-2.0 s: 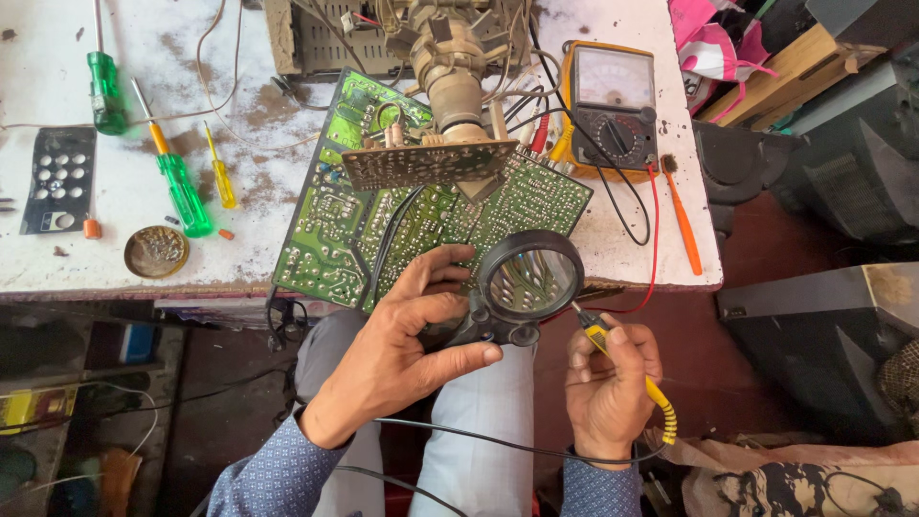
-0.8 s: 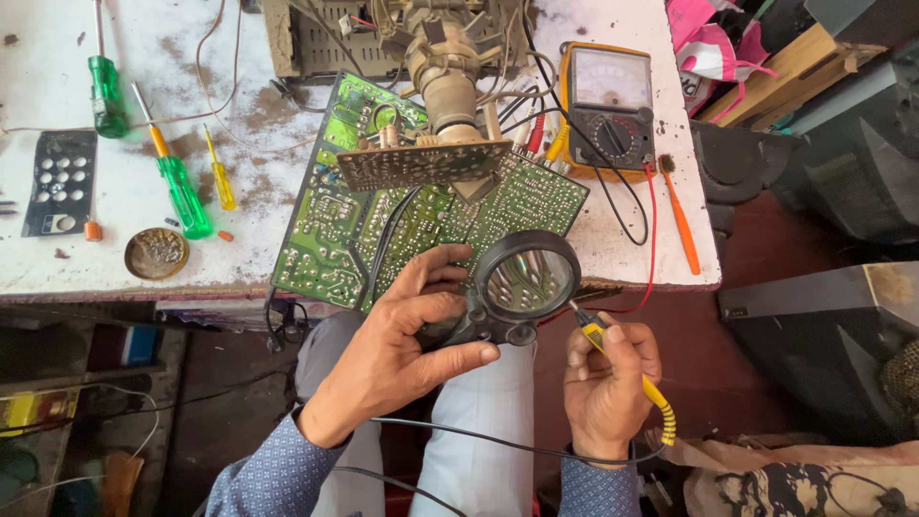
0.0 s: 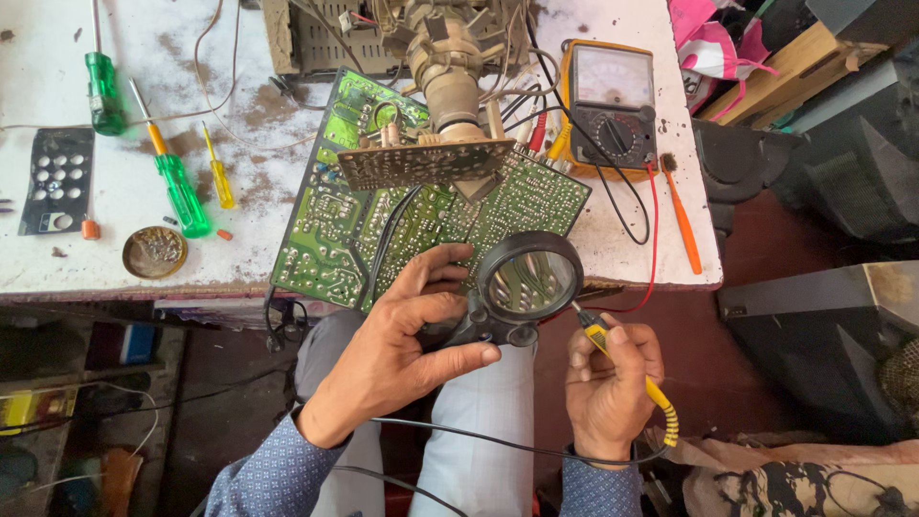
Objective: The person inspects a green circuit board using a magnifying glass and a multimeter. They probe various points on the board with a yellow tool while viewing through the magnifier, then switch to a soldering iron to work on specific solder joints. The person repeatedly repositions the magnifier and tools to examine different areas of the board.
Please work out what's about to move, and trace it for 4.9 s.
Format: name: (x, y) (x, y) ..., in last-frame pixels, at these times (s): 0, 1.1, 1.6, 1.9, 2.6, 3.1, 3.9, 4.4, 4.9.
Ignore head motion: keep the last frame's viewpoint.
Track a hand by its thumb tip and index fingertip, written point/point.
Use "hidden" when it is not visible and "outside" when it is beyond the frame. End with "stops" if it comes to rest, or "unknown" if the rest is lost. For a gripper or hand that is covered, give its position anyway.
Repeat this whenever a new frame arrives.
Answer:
yellow soldering iron: (599, 335) (599, 335) (601, 338) (596, 335) (597, 334) (597, 335) (597, 334) (652, 356) (681, 363)
left hand: (494, 365)/(468, 330) (494, 365)/(467, 328) (493, 364)/(470, 324) (494, 363)/(469, 325) (494, 362)/(468, 323) (494, 363)/(467, 327) (492, 364)/(463, 328) (501, 362)/(489, 322) (499, 366)/(490, 326)
right hand: (617, 332)/(609, 328) (618, 332)/(608, 328) (621, 333)/(612, 330) (616, 332)/(606, 331) (618, 330)/(607, 331) (618, 332)/(607, 331) (618, 329)/(607, 328) (678, 359)/(667, 362) (710, 373)/(686, 374)

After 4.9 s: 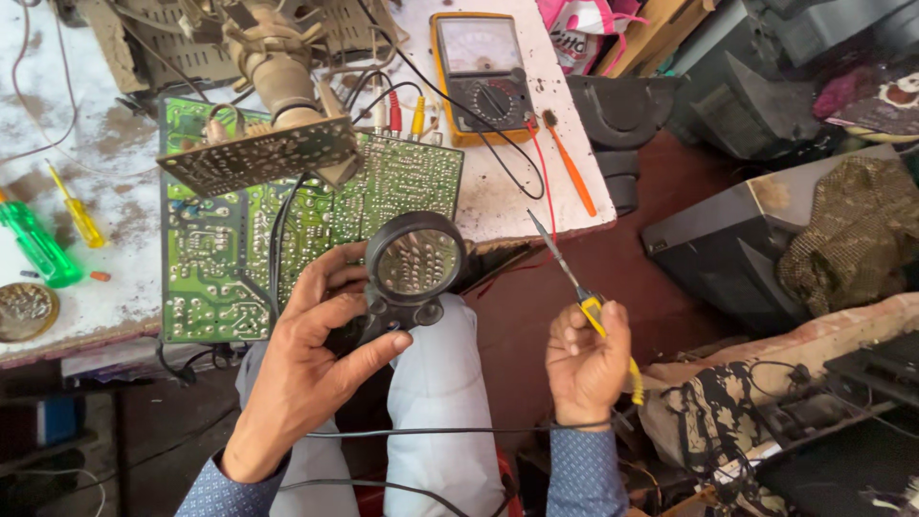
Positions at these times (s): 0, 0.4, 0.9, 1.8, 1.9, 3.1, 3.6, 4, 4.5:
black magnifying glass: (406, 279) (405, 288) (382, 309) (135, 461) (129, 460) (138, 465) (143, 467) (134, 455) (365, 281)
yellow soldering iron: (590, 306) (576, 300) (599, 336) (105, 311) (103, 309) (111, 313) (118, 307) (245, 291) (582, 325)
left hand: (404, 346)/(390, 309) (402, 356)/(386, 317) (376, 375)/(350, 339) (157, 498)/(167, 478) (149, 497)/(162, 480) (154, 508)/(166, 494) (161, 508)/(169, 491) (160, 499)/(163, 482) (360, 348)/(338, 320)
right hand: (616, 309)/(597, 315) (588, 297)/(578, 296) (626, 332)/(610, 353) (63, 308)/(76, 296) (64, 307)/(78, 297) (65, 303)/(77, 305) (74, 298)/(92, 307) (235, 263)/(231, 274) (607, 314)/(585, 330)

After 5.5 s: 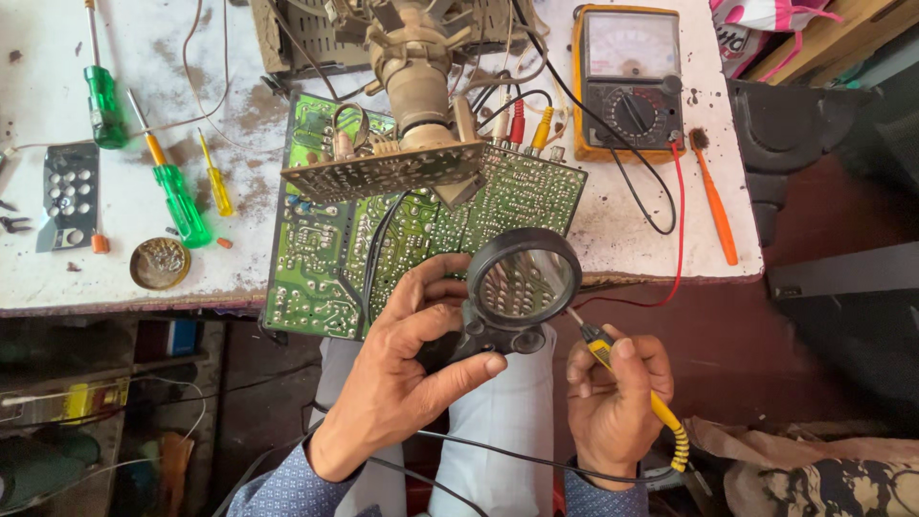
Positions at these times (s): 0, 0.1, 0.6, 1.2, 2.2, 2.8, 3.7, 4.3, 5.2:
yellow soldering iron: (603, 350) (603, 352) (600, 349) (605, 351) (627, 372) (599, 349) (598, 344) (602, 346) (662, 297)
right hand: (626, 346)/(610, 341) (626, 345)/(610, 340) (624, 342)/(608, 337) (629, 344)/(614, 341) (653, 366)/(639, 363) (622, 341)/(607, 337) (620, 333)/(603, 333) (623, 334)/(607, 335) (670, 275)/(658, 283)

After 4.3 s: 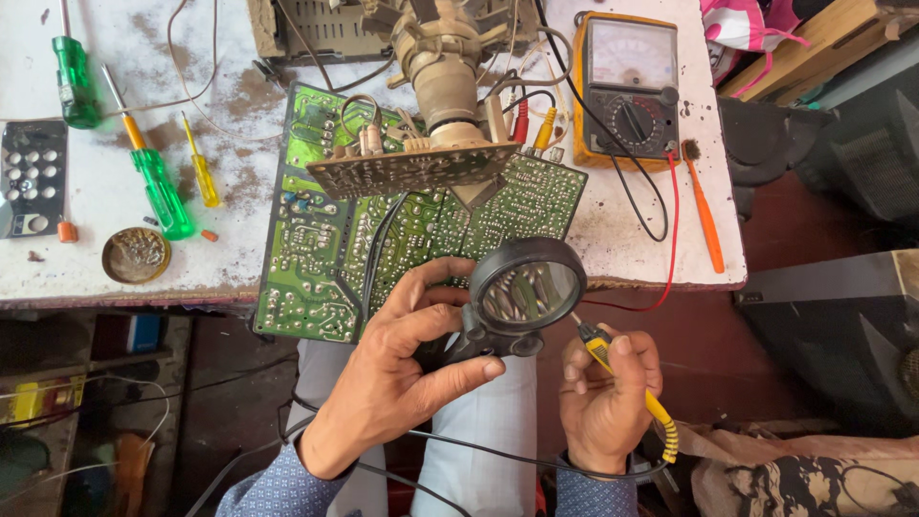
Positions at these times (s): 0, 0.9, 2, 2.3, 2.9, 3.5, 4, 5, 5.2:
black magnifying glass: (513, 306) (512, 308) (494, 304) (489, 304) (490, 304) (494, 307) (490, 307) (493, 298) (506, 274)
yellow soldering iron: (602, 350) (665, 305) (759, 375) (733, 357) (736, 358) (658, 306) (649, 300) (663, 306) (704, 325)
left hand: (497, 376)/(483, 333) (494, 377)/(480, 335) (477, 372)/(474, 321) (474, 374)/(468, 324) (470, 371)/(459, 327) (472, 375)/(448, 341) (468, 376)/(450, 339) (464, 370)/(434, 335) (478, 354)/(444, 327)
right hand: (623, 339)/(606, 340) (673, 282)/(660, 289) (738, 342)/(735, 336) (713, 322)/(711, 320) (727, 328)/(719, 331) (671, 288)/(652, 289) (662, 280)/(650, 284) (693, 292)/(684, 303) (735, 317)/(710, 347)

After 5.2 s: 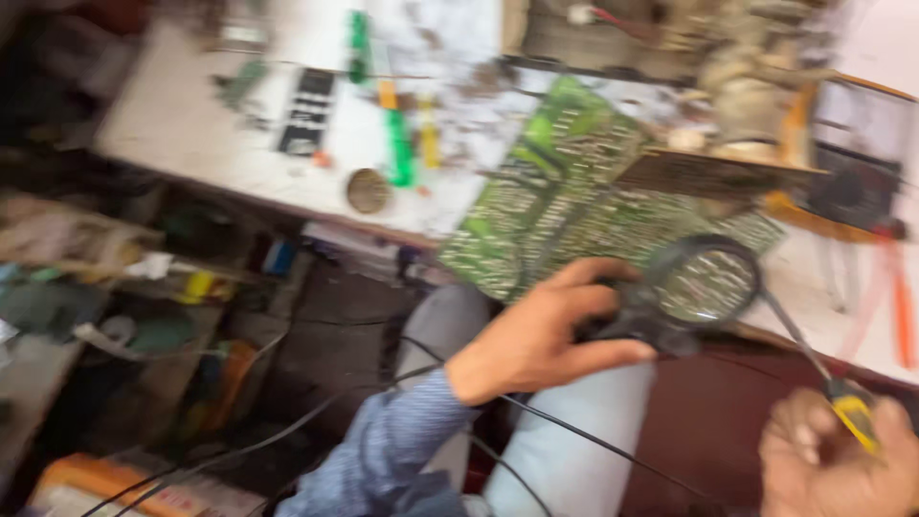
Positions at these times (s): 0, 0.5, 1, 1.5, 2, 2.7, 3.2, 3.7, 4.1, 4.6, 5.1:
black magnifying glass: (686, 297) (620, 299) (531, 330) (328, 380) (506, 459) (309, 369) (101, 369) (177, 261) (307, 133) (316, 135) (315, 136)
yellow soldering iron: (853, 414) (802, 424) (776, 486) (399, 332) (813, 488) (628, 434) (145, 107) (141, 95) stops
small yellow screwdriver: (428, 135) (428, 135) (428, 135) (428, 135) (428, 135) (428, 135) (428, 135) (419, 108) (412, 86) (334, 205) (333, 198)
left hand: (641, 361)/(602, 330) (583, 366)/(558, 330) (505, 399)/(502, 365) (327, 415)/(351, 392) (492, 499)/(507, 475) (313, 420)/(321, 395) (151, 392)/(150, 374) (244, 306)/(229, 282) (363, 194)/(321, 154) (367, 196)/(331, 170) (364, 196)/(328, 170)
right hand: (890, 416)/(851, 438) (857, 453)/(797, 425) outside/(784, 480) (443, 329)/(421, 304) (857, 507)/(833, 476) (669, 454)/(648, 412) (179, 138)/(143, 74) (427, 96)/(439, 88) (434, 114)/(459, 110) (367, 211)/(375, 195) (360, 211)/(367, 197)

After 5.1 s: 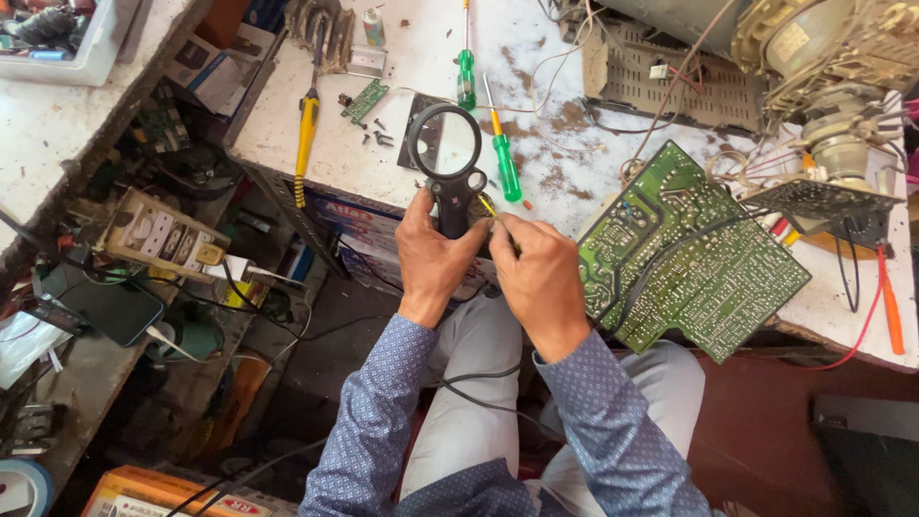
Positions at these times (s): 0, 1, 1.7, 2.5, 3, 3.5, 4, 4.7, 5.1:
black magnifying glass: (448, 167) (433, 168) (428, 170) (605, 338) (611, 326) stops
small yellow screwdriver: (497, 217) (499, 208) (564, 242) (732, 349) (723, 347) (714, 349) (700, 366) (739, 353) (740, 344)
left hand: (485, 218)/(454, 195) (479, 216)/(450, 191) (477, 220)/(447, 196) (618, 388)/(606, 371) (628, 376)/(619, 358) (629, 377)/(625, 355) (630, 373)/(628, 353) (629, 375)/(624, 356) (627, 374)/(619, 356)
right hand: (496, 229)/(499, 219) (506, 213)/(510, 224) (577, 260)/(582, 242) (735, 369)/(712, 364) (713, 367)/(713, 357) (700, 368)/(705, 356) (685, 380)/(695, 370) (722, 364)/(739, 360) (717, 358)/(734, 355)

